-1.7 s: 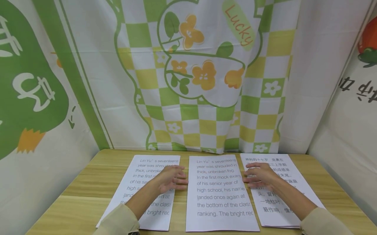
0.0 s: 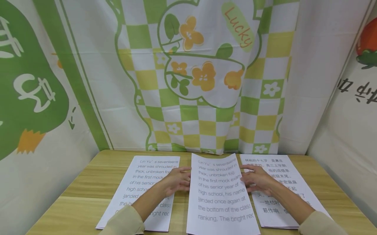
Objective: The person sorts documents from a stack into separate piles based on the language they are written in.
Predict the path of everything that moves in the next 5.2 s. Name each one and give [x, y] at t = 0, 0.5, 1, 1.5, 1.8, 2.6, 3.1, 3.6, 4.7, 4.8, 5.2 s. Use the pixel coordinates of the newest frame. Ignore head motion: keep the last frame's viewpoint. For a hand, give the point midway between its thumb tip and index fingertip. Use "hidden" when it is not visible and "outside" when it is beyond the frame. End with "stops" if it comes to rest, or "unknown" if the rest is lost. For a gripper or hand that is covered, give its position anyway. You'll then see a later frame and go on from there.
white sheet with English text: [220, 193] [219, 193] [219, 192] [218, 191] [214, 190] [203, 187] [195, 186] [187, 186] [171, 188] [170, 189] [164, 189]
left hand: [185, 172] [186, 173] [186, 174] [185, 173] [182, 173] [171, 171] [163, 171] [156, 171] [141, 173] [140, 173] [135, 173]
right hand: [235, 171] [234, 172] [235, 173] [234, 171] [232, 170] [222, 166] [214, 165] [206, 166] [193, 169] [192, 170] [187, 170]

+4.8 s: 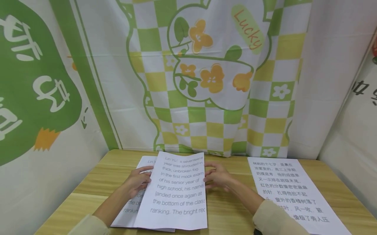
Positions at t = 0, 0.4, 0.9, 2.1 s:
white sheet with English text: [177, 189] [171, 190] [163, 189] [155, 189]
left hand: [148, 172] [143, 173] [136, 171] [130, 171]
right hand: [199, 171] [194, 171] [186, 170] [180, 174]

